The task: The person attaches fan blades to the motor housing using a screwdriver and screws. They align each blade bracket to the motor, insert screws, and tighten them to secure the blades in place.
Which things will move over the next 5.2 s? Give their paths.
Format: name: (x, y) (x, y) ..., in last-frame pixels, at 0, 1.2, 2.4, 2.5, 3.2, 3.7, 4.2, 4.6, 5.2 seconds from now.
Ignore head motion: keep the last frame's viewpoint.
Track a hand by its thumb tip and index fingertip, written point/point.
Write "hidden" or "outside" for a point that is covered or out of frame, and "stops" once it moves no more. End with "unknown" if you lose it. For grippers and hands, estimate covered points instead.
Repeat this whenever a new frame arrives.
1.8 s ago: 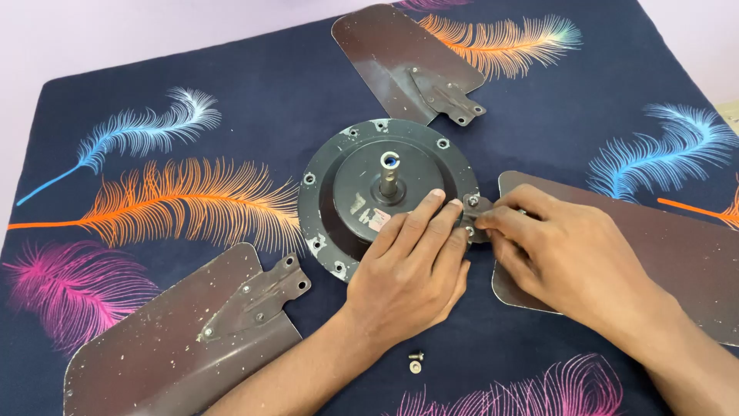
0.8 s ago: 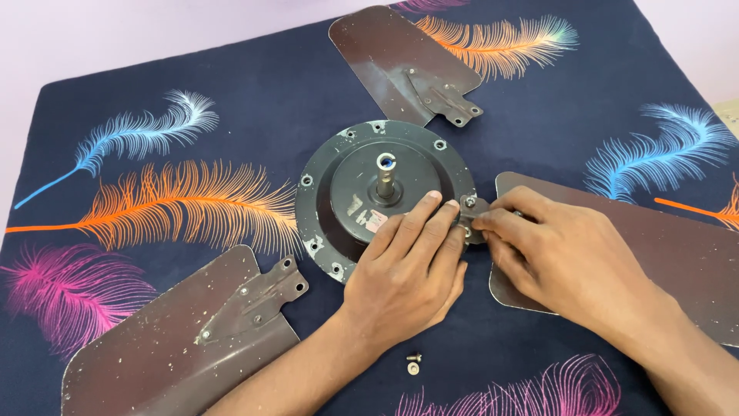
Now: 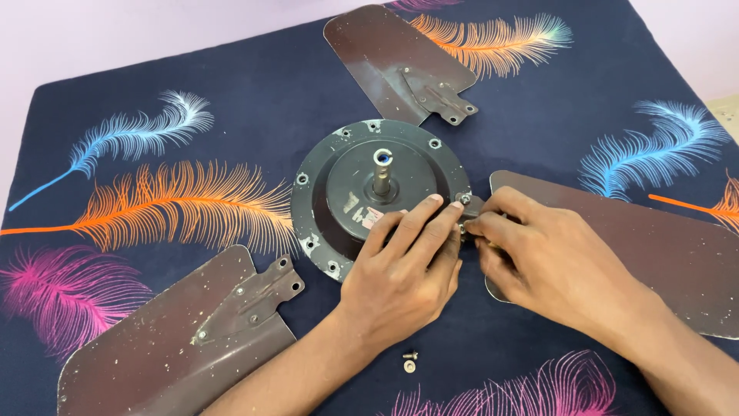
yellow-handled screwdriver: hidden (512, 217) (491, 210) (488, 217) (492, 214) (494, 209) (503, 202) (503, 205) (505, 211)
brown metal fan blade: (628, 254) (642, 263) stops
right hand: (486, 252)/(472, 227) (528, 208)/(524, 174) (481, 210)/(486, 169) (482, 221)/(486, 179) (480, 218)/(491, 178) (488, 215)/(489, 173) (483, 208)/(506, 160) (472, 209)/(493, 152) (497, 215)/(503, 177)

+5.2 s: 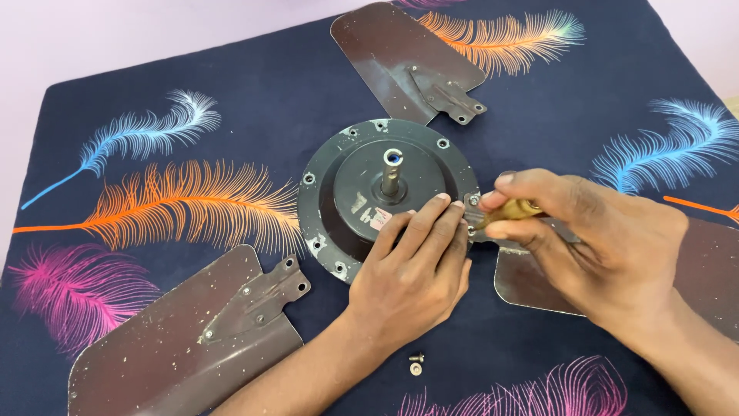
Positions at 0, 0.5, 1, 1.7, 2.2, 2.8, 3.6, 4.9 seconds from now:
yellow-handled screwdriver: (512, 211) (507, 211) (503, 218) (497, 226) (507, 212) (512, 213) (520, 208) (535, 208)
right hand: (504, 216)/(509, 176) (495, 222)/(495, 170) (474, 234)/(500, 185) (485, 233)/(489, 185) (492, 218)/(508, 169) (495, 231)/(523, 177) (515, 210)/(533, 162) (558, 202)/(561, 164)

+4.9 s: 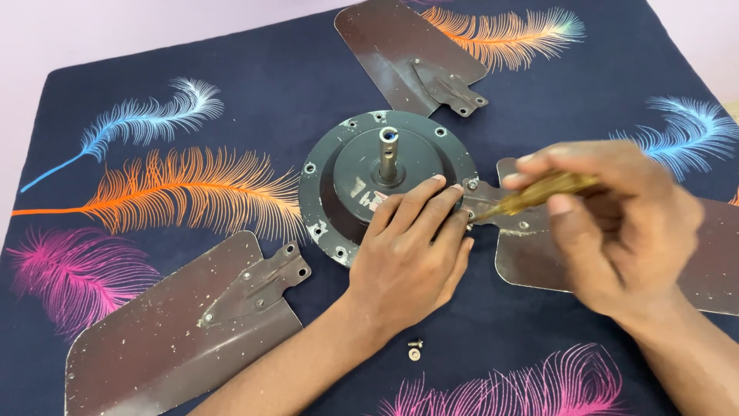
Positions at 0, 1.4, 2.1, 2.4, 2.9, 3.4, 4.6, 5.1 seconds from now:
yellow-handled screwdriver: (537, 193) (530, 140) (522, 127) (517, 137) (532, 127) (536, 137) (538, 135) (549, 151)
left hand: (467, 242)/(462, 210) (465, 247)/(466, 228) (466, 246)/(467, 229) (467, 246)/(468, 229) (514, 163)/(523, 122) (536, 170)/(496, 149) (508, 176)/(520, 151) (535, 186)/(517, 144)
right hand: (559, 188)/(564, 149) (513, 132)/(535, 92) (501, 138)/(523, 84) (506, 127)/(515, 83) (520, 128)/(526, 83) (519, 132)/(532, 94) (529, 131)/(546, 80) (551, 147)/(575, 113)

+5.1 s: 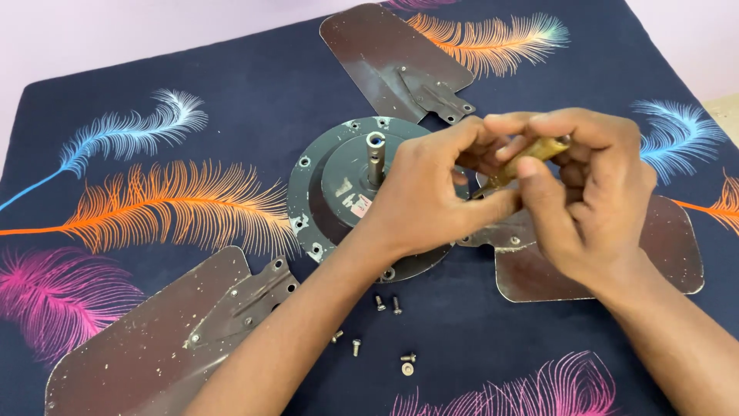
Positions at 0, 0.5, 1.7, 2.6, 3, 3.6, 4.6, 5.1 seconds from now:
yellow-handled screwdriver: (525, 159) (526, 147) (531, 162) hidden hidden hidden (498, 192) (507, 198)
left hand: (513, 194)/(496, 152) (500, 178)/(525, 144) (457, 218)/(469, 190) (466, 206)/(453, 192) (467, 201)/(453, 189) (464, 194)/(451, 183) (456, 201)/(460, 158) (455, 204)/(463, 162)
right hand: (527, 155)/(549, 121) (526, 141)/(547, 87) (541, 150)/(563, 117) (571, 151)/(547, 136) (500, 207)/(483, 182) (475, 237)/(480, 184) (475, 202)/(464, 180) (479, 204)/(470, 185)

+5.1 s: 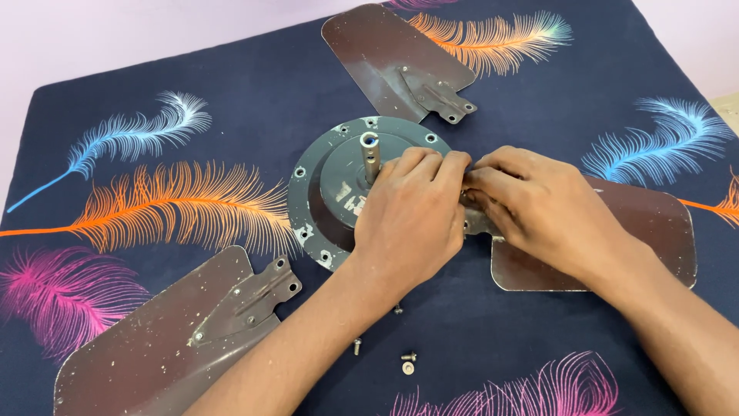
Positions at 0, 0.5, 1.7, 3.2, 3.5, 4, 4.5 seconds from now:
yellow-handled screwdriver: (509, 197) (518, 203) (502, 228) (485, 215) (501, 213) (597, 220) (592, 251)
small silver screw: hidden (472, 208) (455, 231) hidden (460, 220) hidden hidden
left hand: (456, 202)/(464, 161) (458, 230)/(476, 165) (445, 230)/(472, 187) (456, 245)/(480, 142) (455, 245)/(471, 157) (451, 239)/(460, 192) (454, 235)/(461, 193)
right hand: (481, 203)/(472, 184) (486, 214)/(481, 194) (470, 236)/(462, 218) (459, 230)/(461, 207) (474, 228)/(464, 203) (475, 269)/(479, 249) (493, 258)/(485, 244)

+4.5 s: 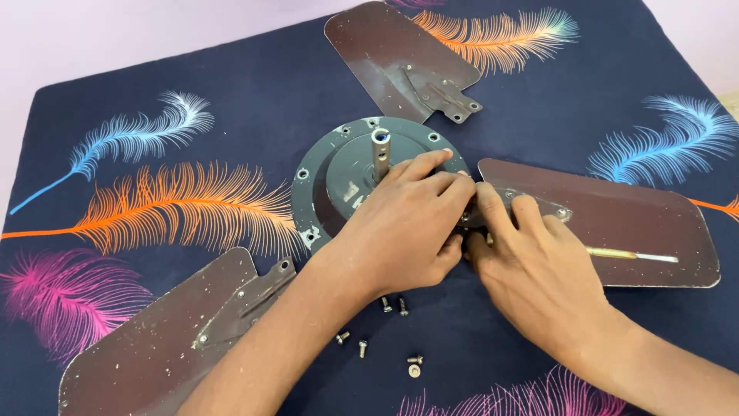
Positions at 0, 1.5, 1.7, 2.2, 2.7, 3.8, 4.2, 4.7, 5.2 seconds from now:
yellow-handled screwdriver: (595, 251) hidden hidden hidden hidden (504, 182) (505, 186) (508, 186) (526, 238)
brown metal fan blade: (592, 226) (598, 227) (596, 250) stops
small silver screw: hidden (477, 185) (477, 185) (465, 184) (464, 186) hidden hidden (463, 190) (465, 189)
left hand: (456, 235)/(463, 193) (459, 263)/(457, 206) (455, 261)/(458, 204) (456, 256)/(458, 195) (457, 255)/(447, 216) (457, 255)/(449, 218) (457, 257)/(450, 220) (457, 254)/(451, 215) (456, 256)/(454, 211)
right hand: (494, 258)/(487, 244) (484, 195)/(487, 174) (484, 194)/(489, 179) (485, 193)/(477, 177) (487, 194)/(473, 179) (479, 185)/(475, 166) (489, 190)/(481, 177) (480, 192)/(470, 177) (493, 263)/(484, 249)

